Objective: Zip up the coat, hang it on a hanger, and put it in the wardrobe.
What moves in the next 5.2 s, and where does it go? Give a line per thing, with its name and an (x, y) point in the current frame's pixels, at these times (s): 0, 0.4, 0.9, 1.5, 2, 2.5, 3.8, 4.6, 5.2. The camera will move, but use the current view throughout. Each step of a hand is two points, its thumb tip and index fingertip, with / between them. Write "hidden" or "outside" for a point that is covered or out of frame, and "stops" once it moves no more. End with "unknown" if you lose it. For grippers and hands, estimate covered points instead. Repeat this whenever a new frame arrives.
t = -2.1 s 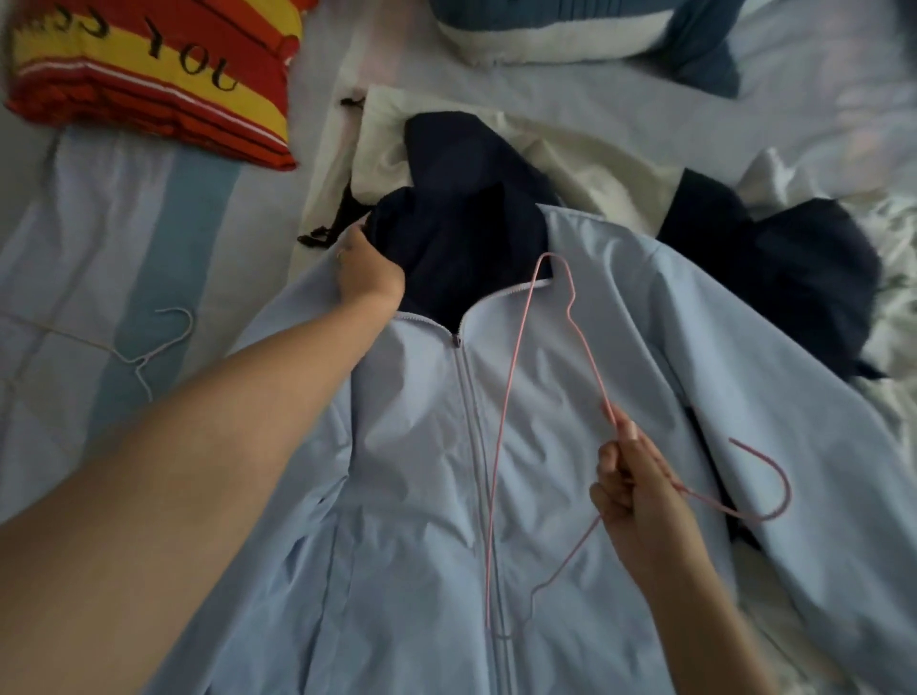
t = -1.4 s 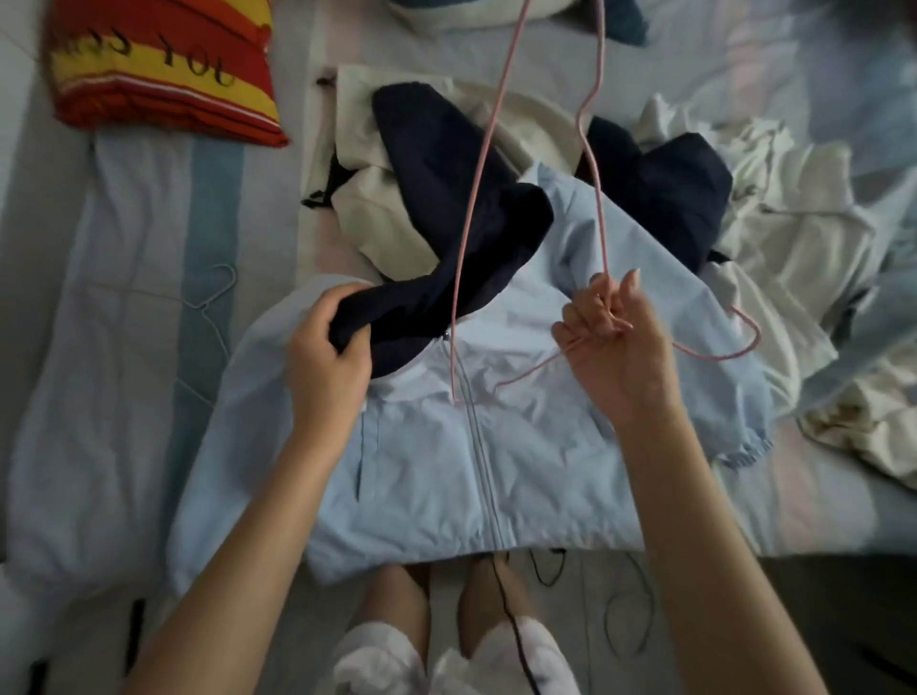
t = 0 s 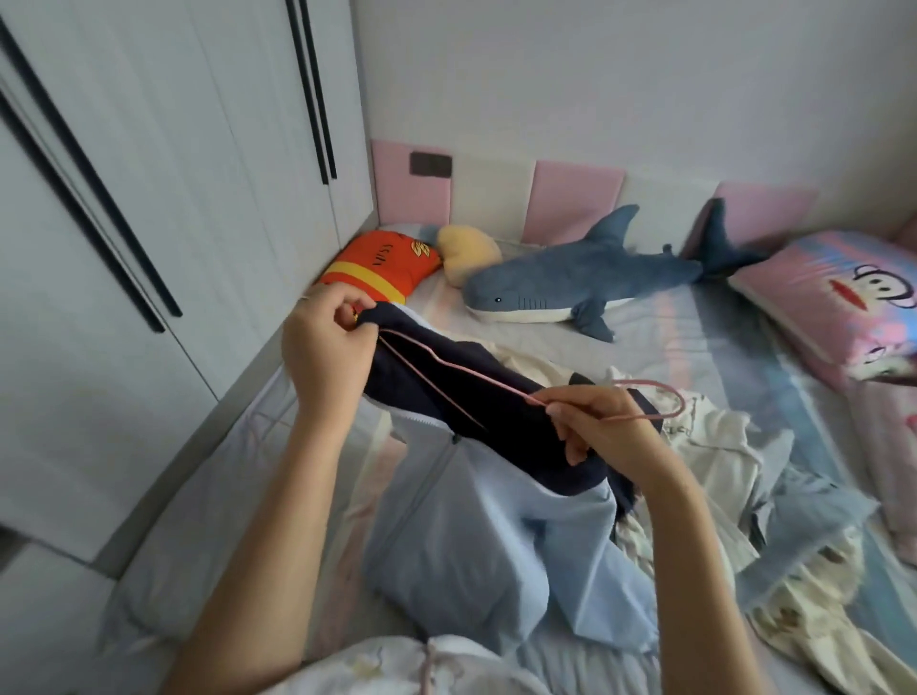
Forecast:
light blue jacket with navy collar: (480, 523) (457, 525) (444, 504) (449, 483) (465, 495) (471, 492) (392, 468) (413, 534) (230, 424)
pink wire hanger: (537, 418) (506, 392) (584, 369) (602, 363) (533, 333) (520, 326) (438, 274) (450, 305) (460, 325)
left hand: (355, 324)/(370, 309) (387, 312)/(405, 300) (368, 339)/(371, 310) (335, 313)/(325, 328) (475, 318)/(465, 296) (445, 297)/(444, 286) (319, 310)/(286, 317) (333, 409)/(324, 420) (309, 314)/(293, 319)
right hand: (552, 405)/(532, 398) (483, 358)/(468, 366) (543, 306)/(537, 331) (555, 337)/(562, 349) (489, 302)/(482, 314) (559, 329)/(541, 333) (406, 230)/(396, 237) (438, 269)/(417, 267) (471, 278)/(463, 276)

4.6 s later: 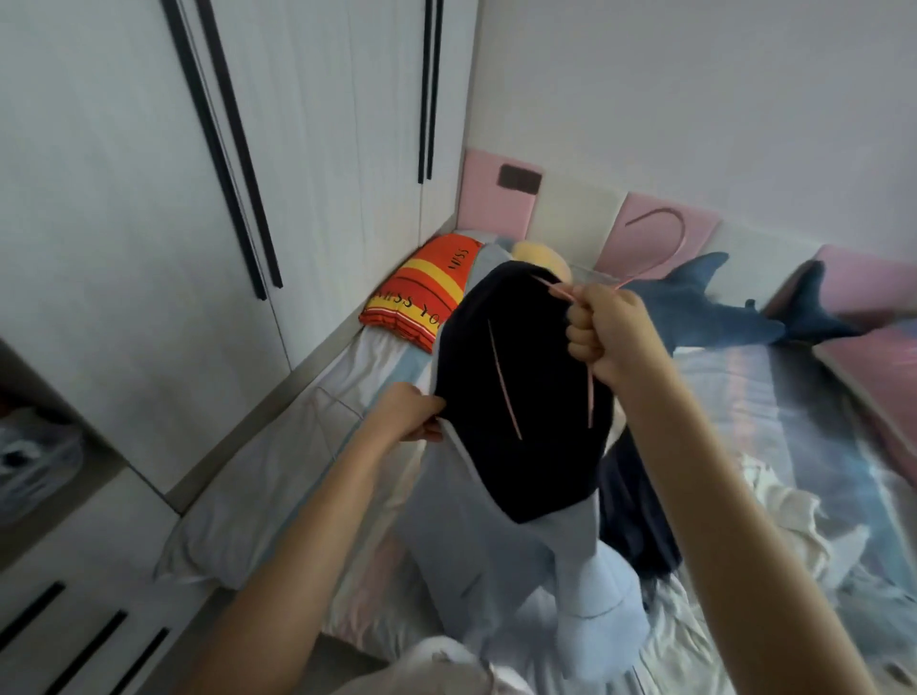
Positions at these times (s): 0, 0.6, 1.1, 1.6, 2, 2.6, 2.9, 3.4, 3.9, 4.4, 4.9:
light blue jacket with navy collar: (494, 545) (343, 403) (427, 490) (420, 502) (424, 496) (425, 497) (423, 497) (425, 498) (428, 498) (433, 499) (446, 505)
pink wire hanger: (562, 330) (562, 354) (595, 532) stops
left hand: (432, 407)/(425, 417) (427, 313)/(412, 316) (485, 555)/(485, 525) (460, 570)/(460, 509) (464, 569)/(460, 506) (464, 568)/(460, 505) (465, 567)/(460, 505) (465, 566)/(459, 506) (466, 567)/(461, 505) (464, 568)/(461, 510) (553, 563)/(548, 553)
right hand: (571, 296)/(554, 291) (594, 309)/(583, 305) (583, 560)/(576, 551) (503, 519)/(500, 519) (506, 521)/(496, 520) (511, 517)/(514, 523) (519, 516)/(521, 523) (530, 533)/(536, 528) (521, 515)/(537, 505) (543, 586)/(541, 570) (572, 572)/(574, 572)

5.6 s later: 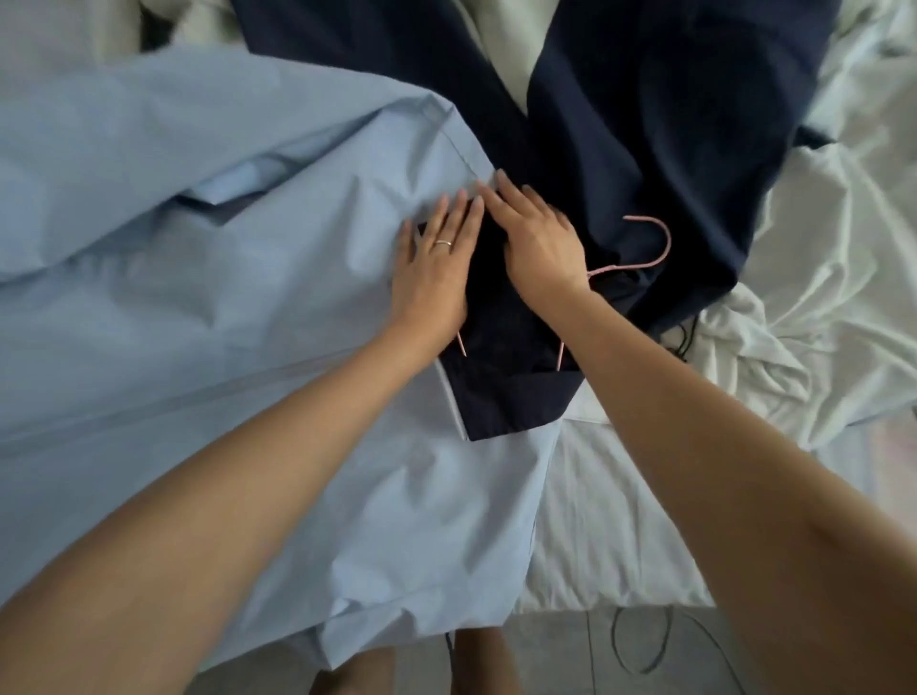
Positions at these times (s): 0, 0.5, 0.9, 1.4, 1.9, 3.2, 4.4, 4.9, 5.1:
light blue jacket with navy collar: (229, 373) (196, 378) (196, 391) outside hidden hidden hidden hidden hidden
pink wire hanger: (562, 284) (562, 284) (548, 292) (166, 378) hidden hidden hidden hidden hidden
left hand: (443, 264)/(466, 191) (393, 357)/(362, 289) (352, 458)/(340, 359) outside unknown
right hand: (506, 228)/(482, 173) (574, 324)/(588, 300) (559, 257)/(553, 279) unknown

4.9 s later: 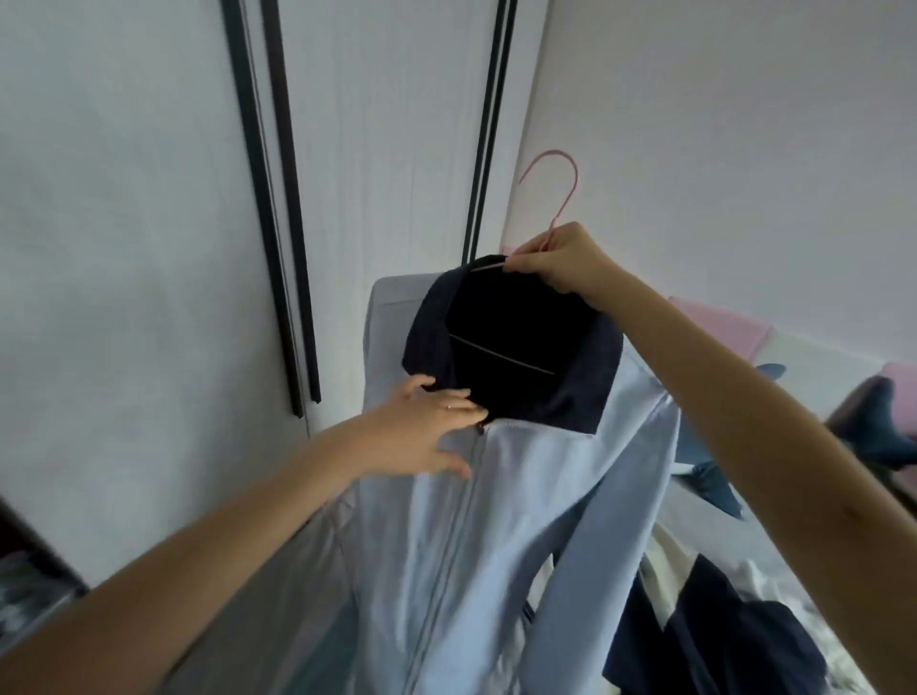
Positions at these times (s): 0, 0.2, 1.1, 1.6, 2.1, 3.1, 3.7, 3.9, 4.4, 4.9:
light blue jacket with navy collar: (480, 523) (494, 492) (305, 390) (266, 416) (383, 402) (474, 345) (435, 366) (454, 362) (514, 345) (506, 360)
pink wire hanger: (530, 287) (508, 289) (267, 203) (192, 219) (374, 209) (475, 197) (439, 205) (442, 205) (462, 227) (434, 229)
white wardrobe door with black handle: (351, 165) (351, 165) (351, 165) (386, 120) (495, 108) (525, 98) (549, 114) stops
white wardrobe door with black handle: (136, 272) (136, 272) (136, 272) (136, 272) (136, 272) (136, 272) (136, 272) (136, 272) (105, 152) (159, 174)
left hand: (482, 452)/(491, 415) (411, 350)/(412, 310) (196, 201)/(183, 204) (94, 219)/(100, 237) (302, 205)/(293, 203) (421, 187)/(424, 190) (389, 190)/(386, 192) (397, 193)/(380, 199) (280, 221)/(265, 198) (324, 291)/(329, 283)
right hand: (511, 264)/(511, 266) (491, 268)/(488, 277) (344, 157)/(346, 148) (296, 169)/(295, 160) (442, 185)/(445, 200) (563, 207)/(566, 193) (484, 241)/(486, 256) (496, 234)/(513, 251) (517, 229)/(529, 242) (489, 231)/(506, 247)

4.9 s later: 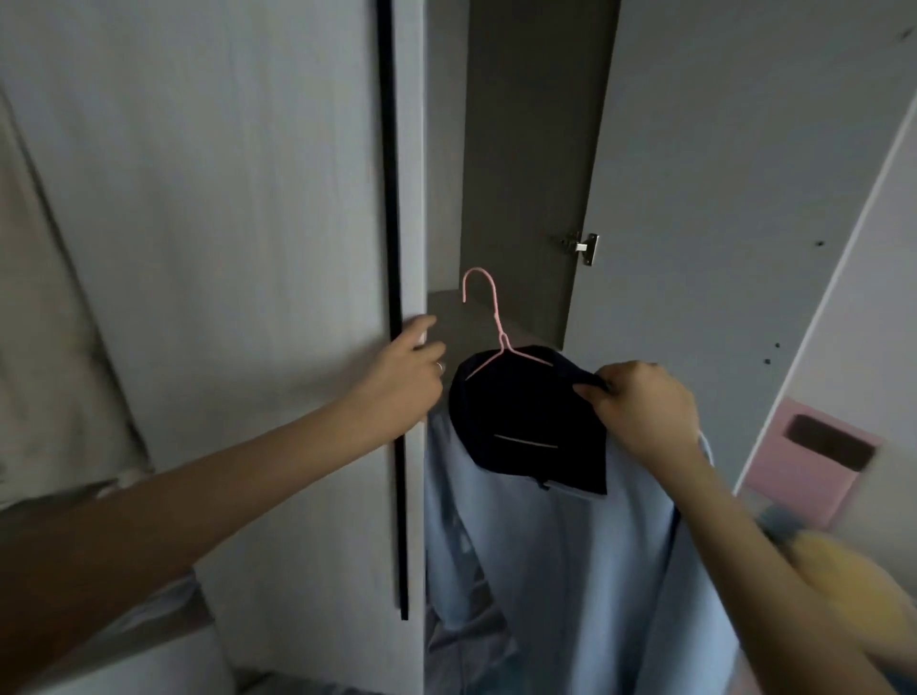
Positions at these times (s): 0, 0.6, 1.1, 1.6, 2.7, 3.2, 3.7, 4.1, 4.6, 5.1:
light blue jacket with navy collar: (566, 566) (342, 639) (277, 616) (318, 613) (447, 265) (457, 227) (479, 167) (462, 108) (448, 127) (476, 146)
pink wire hanger: (510, 368) (276, 410) (212, 406) (256, 404) (420, 131) (451, 29) outside outside outside outside
white wardrobe door with black handle: (251, 301) (66, 445) outside (263, 388) stops
left hand: (393, 409)/(397, 403) (136, 586)/(117, 617) outside (209, 563)/(194, 537) (476, 122)/(414, 92) (530, 17)/outside outside outside (402, 4)/(405, 4) (406, 27)/(408, 28)
right hand: (585, 381)/(606, 406) (366, 403)/(393, 425) (287, 402)/(312, 418) (325, 405)/(348, 425) (481, 132)/(506, 144) (554, 74)/(570, 85) outside outside outside outside

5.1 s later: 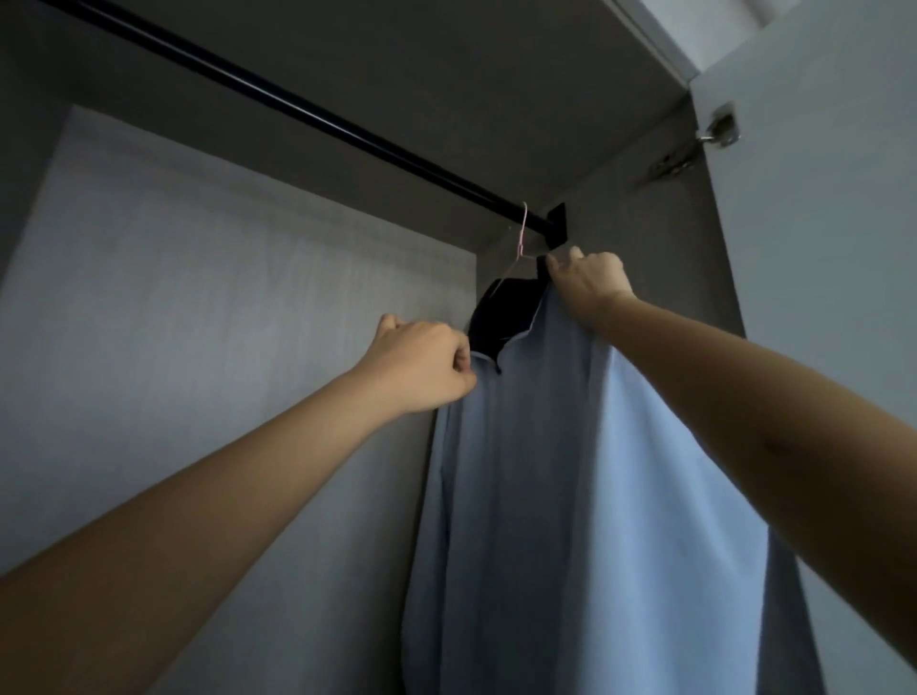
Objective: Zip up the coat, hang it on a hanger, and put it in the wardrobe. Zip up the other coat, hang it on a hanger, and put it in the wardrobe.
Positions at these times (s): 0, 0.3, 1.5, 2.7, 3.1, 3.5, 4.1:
light blue jacket with navy collar: (552, 509) (567, 512) (581, 524) outside outside outside hidden
pink wire hanger: (519, 268) (525, 267) (548, 279) hidden hidden hidden hidden
left hand: (473, 362)/(471, 363) (492, 359)/(489, 362) (532, 364)/(525, 336) outside outside unknown
right hand: (575, 267)/(555, 248) (584, 315)/(549, 281) (602, 296)/(601, 282) outside outside unknown

